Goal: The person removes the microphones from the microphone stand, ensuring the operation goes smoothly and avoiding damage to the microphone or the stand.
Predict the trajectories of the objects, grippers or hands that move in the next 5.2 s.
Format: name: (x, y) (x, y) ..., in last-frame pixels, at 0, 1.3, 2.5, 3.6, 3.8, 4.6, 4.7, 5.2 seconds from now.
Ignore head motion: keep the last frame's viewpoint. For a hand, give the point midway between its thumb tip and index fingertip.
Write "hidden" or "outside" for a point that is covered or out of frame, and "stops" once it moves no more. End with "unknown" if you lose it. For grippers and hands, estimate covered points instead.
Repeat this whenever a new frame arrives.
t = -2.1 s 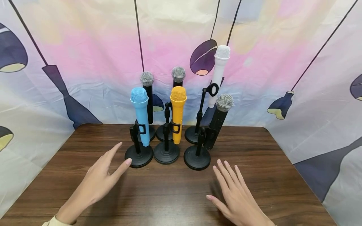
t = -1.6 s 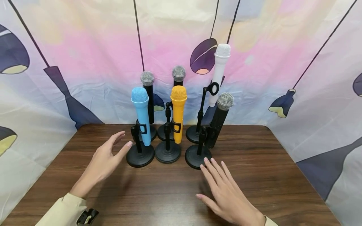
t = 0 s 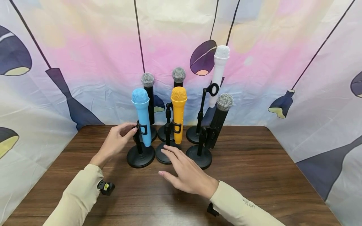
blue microphone: (143, 115) (143, 122) (147, 128) (159, 137) (162, 137) (176, 139) stops
black microphone stand with ring clip: (140, 148) (139, 158) (141, 165) (150, 173) (152, 174) (163, 176) stops
left hand: (132, 126) (132, 137) (134, 147) (144, 156) (147, 157) (162, 156) (163, 156) (166, 155)
right hand: (155, 161) (160, 156) (159, 154) (152, 144) (155, 145) (168, 147) stops

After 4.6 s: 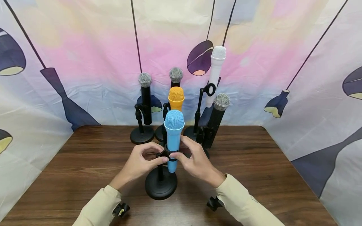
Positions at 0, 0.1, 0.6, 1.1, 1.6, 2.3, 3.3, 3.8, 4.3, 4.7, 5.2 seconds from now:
blue microphone: (174, 139) (174, 139) (176, 139) (176, 140) (176, 139) (176, 139) (176, 139) (176, 139) (177, 137) (177, 134) (178, 132)

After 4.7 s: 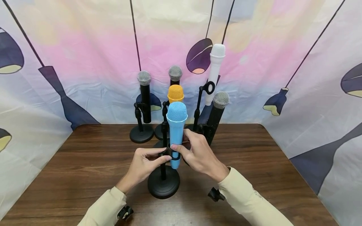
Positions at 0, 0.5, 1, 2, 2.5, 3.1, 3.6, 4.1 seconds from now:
blue microphone: (176, 132) (177, 130) (177, 128) (177, 126) (178, 123) (179, 119) (178, 116) (183, 112)

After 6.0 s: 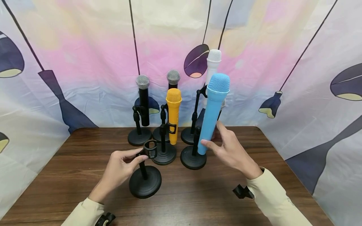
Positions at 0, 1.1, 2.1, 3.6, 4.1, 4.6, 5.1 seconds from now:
blue microphone: (212, 113) (233, 122) (227, 141) (222, 155) stops
black microphone stand with ring clip: (144, 172) (124, 164) (113, 157) (107, 153) stops
left hand: (141, 153) (117, 144) (102, 136) (96, 131) (91, 126) (89, 116) (125, 129)
right hand: (199, 134) (222, 140) (225, 152) (220, 161) (221, 159) (224, 155) (217, 157)

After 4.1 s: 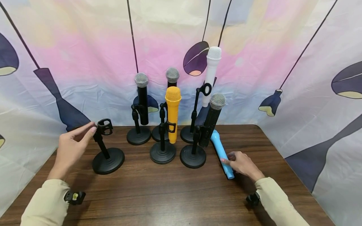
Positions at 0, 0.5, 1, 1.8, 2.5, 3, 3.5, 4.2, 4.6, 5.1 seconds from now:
black microphone with silver head: (143, 99) (143, 99) (143, 99) (143, 99) (143, 99) (143, 99) (142, 100) (142, 106) (142, 109) (141, 111)
black microphone stand with clamp: (137, 127) (137, 127) (137, 127) (137, 127) (137, 127) (138, 127) (138, 129) (138, 136) (137, 139) (136, 142)
left hand: (89, 126) (87, 116) (123, 128) (139, 126) (126, 113) (129, 110) (128, 112) (128, 119) (128, 122) (129, 125)
right hand: (221, 158) (223, 154) (217, 156) (190, 172) (180, 174) (180, 171) (179, 169) (172, 166) (166, 162) (160, 154)

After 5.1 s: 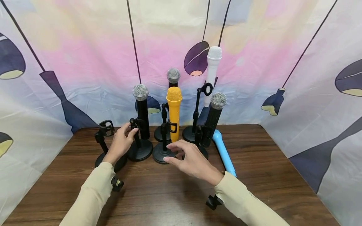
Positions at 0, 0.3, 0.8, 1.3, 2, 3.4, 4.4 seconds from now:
black microphone with silver head: (143, 111) (142, 113) (141, 116) (141, 120) (144, 125) (159, 135) (182, 140)
black microphone stand with clamp: (138, 142) (137, 144) (136, 149) (136, 153) (137, 158) (149, 170) (168, 174)
left hand: (131, 125) (129, 127) (127, 130) (127, 135) (133, 142) (146, 146) (170, 154)
right hand: (161, 154) (158, 148) (148, 137) (139, 130) (135, 134) (149, 143) (172, 150)

